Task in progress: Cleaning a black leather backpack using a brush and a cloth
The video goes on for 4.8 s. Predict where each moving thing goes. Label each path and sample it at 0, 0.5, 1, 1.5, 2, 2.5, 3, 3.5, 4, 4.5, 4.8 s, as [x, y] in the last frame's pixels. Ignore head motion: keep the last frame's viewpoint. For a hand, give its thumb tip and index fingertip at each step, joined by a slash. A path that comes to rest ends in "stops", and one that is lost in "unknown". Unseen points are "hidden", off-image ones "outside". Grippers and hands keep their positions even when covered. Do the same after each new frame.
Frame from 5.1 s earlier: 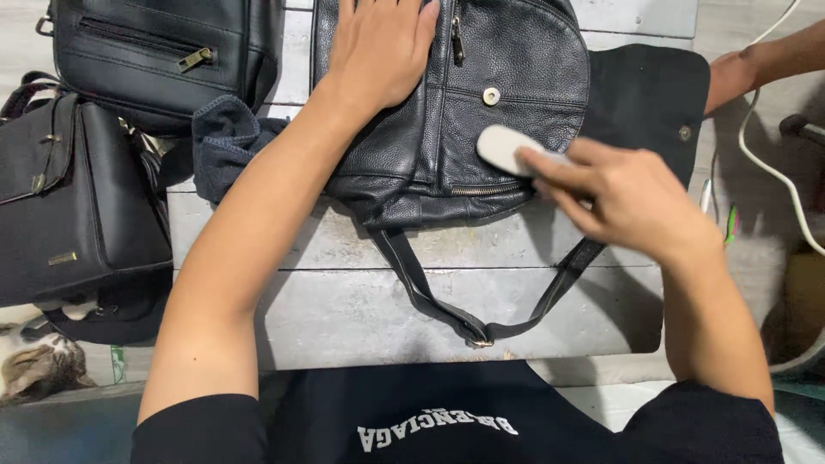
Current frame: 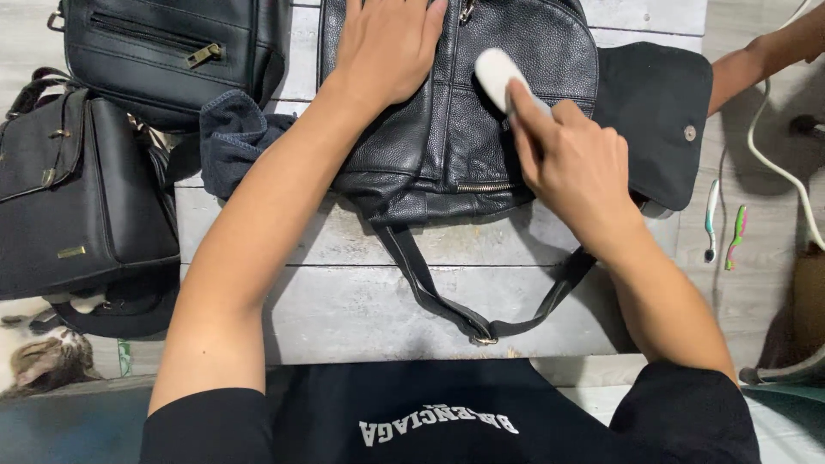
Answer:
white cleaning brush: [511, 90] [529, 121] [646, 8] [655, 7] [667, 13] stops
dark blue cloth: [235, 139] [235, 139] [235, 139] [273, 165] [323, 167] [545, 35] [483, 168] [481, 56] [510, 156] [478, 143] [548, 150]
right hand: [514, 126]/[512, 82] [527, 157]/[523, 122] [626, 35]/[656, 33] [629, 15]/outside unknown

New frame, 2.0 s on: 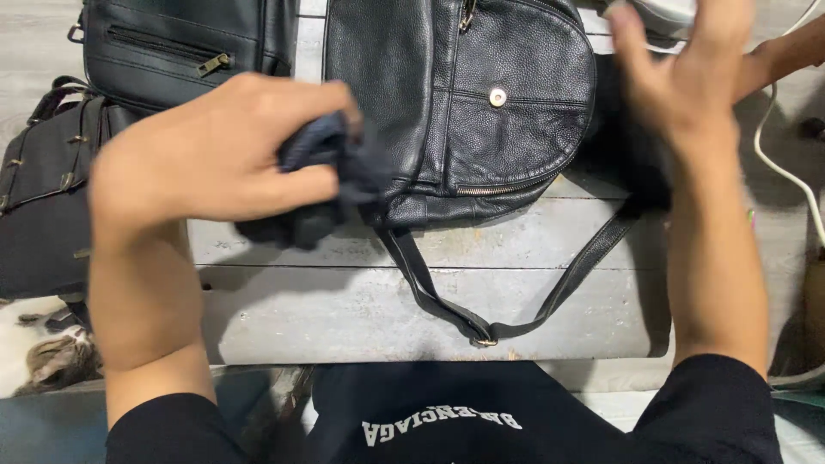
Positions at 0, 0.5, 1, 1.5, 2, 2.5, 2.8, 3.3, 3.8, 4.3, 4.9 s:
dark blue cloth: [325, 174] [541, 45] [482, 173] [480, 65] [509, 163] [477, 149] [547, 156] [507, 75] [490, 60] [475, 47] [489, 77]
left hand: [334, 170]/[346, 139] [446, 67]/[453, 18] [428, 48]/[442, 11] [428, 51]/[442, 16] [428, 50]/[445, 15] [432, 50]/[446, 18] [431, 48]/[448, 15] [427, 50]/[445, 15] [429, 49]/[447, 14] [428, 50]/[445, 16] [429, 56]/[439, 25]

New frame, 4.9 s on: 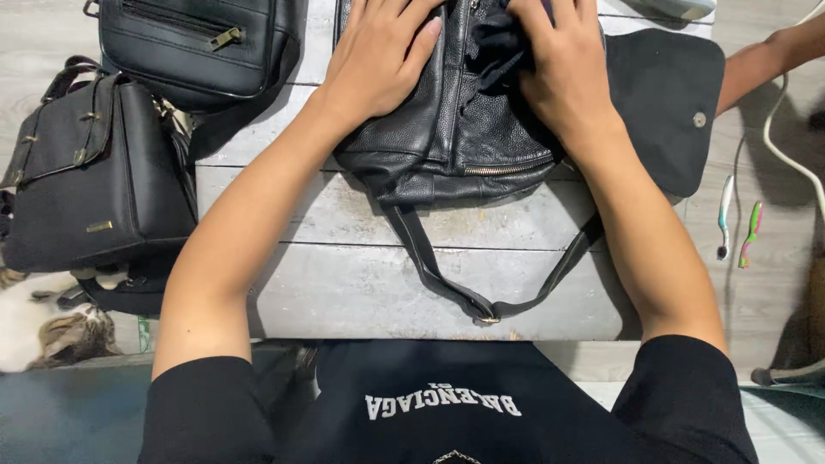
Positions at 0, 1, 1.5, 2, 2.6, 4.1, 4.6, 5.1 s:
dark blue cloth: [498, 49] [514, 172] [494, 13] [475, 82] [493, 145] [546, 35] [492, 21] [473, 55]
right hand: [537, 60]/[511, 17] [548, 174]/[504, 144] [529, 25]/outside [513, 93]/[477, 61] [514, 146]/[493, 116] [585, 40]/outside [533, 38]/outside [506, 68]/[477, 32]

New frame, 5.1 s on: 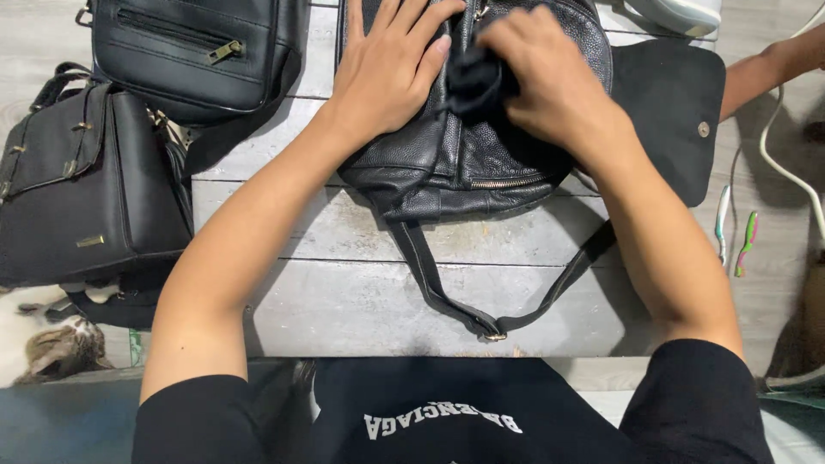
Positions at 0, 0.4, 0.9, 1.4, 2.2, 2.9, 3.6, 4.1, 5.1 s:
white cleaning brush: [678, 13] [678, 13] [678, 13] outside [554, 18] [610, 31] [609, 34] [616, 35] [617, 5]
dark blue cloth: [480, 77] [484, 179] [462, 133] [294, 186] [293, 184] [293, 184] [297, 158] [277, 192] [277, 192]
black pebbled leather backpack: [473, 98] [473, 98] [473, 98] [473, 98] [473, 98] [473, 98] [473, 98] [473, 98] [474, 81]
left hand: [446, 43]/[461, 10] [447, 41]/[462, 10] [477, 161]/[489, 64] [317, 198]/[309, 145] [399, 37]/[383, 27] [469, 91]/outside [325, 208]/[326, 143] [373, 153]/[321, 114] [409, 95]/outside
right hand: [510, 87]/[482, 52] [519, 185]/[475, 173] [429, 162]/[487, 94] [635, 7]/outside [560, 24]/[560, 47] [630, 6]/[606, 28] [588, 19]/[596, 28] [580, 28]/[610, 39] [588, 45]/[626, 34]

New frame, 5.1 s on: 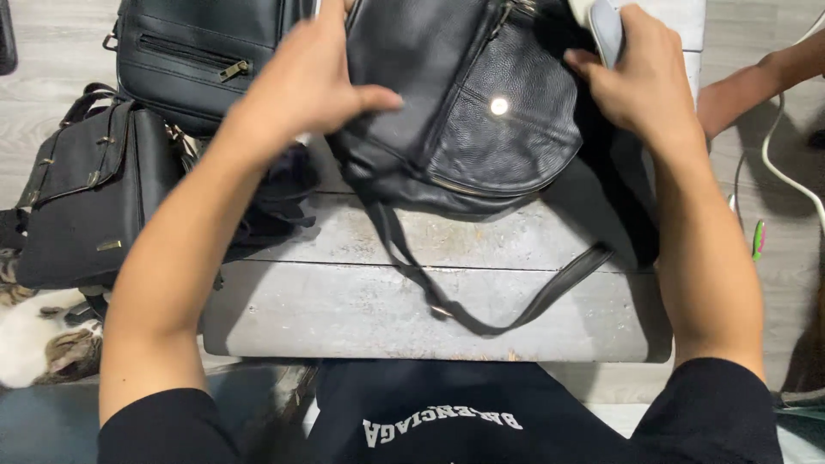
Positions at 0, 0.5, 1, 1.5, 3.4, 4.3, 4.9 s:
white cleaning brush: [598, 19] [595, 102] [613, 100] [645, 73] [581, 147] [621, 105] [643, 58]
black pebbled leather backpack: [464, 93] [471, 91] [471, 89] [471, 89] [476, 106] stops
right hand: [572, 57]/[608, 46] [565, 145]/[599, 157] [591, 130]/[622, 152] [610, 98]/[619, 118] [564, 180]/[591, 184] [621, 126]/[631, 97] [633, 78]/[662, 40]

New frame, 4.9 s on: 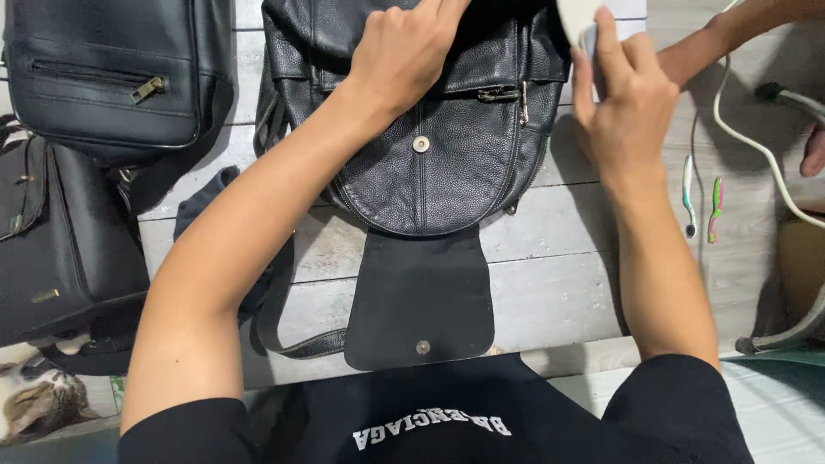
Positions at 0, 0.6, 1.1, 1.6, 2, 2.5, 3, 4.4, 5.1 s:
white cleaning brush: [584, 31] [560, 91] [558, 140] [545, 178] [541, 192] [535, 207] [545, 157] [564, 82] [547, 145]
left hand: [428, 22]/[454, 8] [422, 20]/[445, 16] [499, 87]/[516, 14] [503, 111]/[515, 18] [501, 107]/[507, 17] [501, 109]/[510, 17] [502, 111]/[513, 19] [500, 110]/[508, 14] [499, 107]/[507, 10]
right hand: [577, 52]/[601, 10] [568, 111]/[567, 77] [567, 160]/[563, 128] [552, 198]/[546, 169] [548, 215]/[544, 177] [546, 233]/[542, 194] [551, 184]/[553, 148] [560, 114]/[572, 77] [551, 168]/[550, 145]

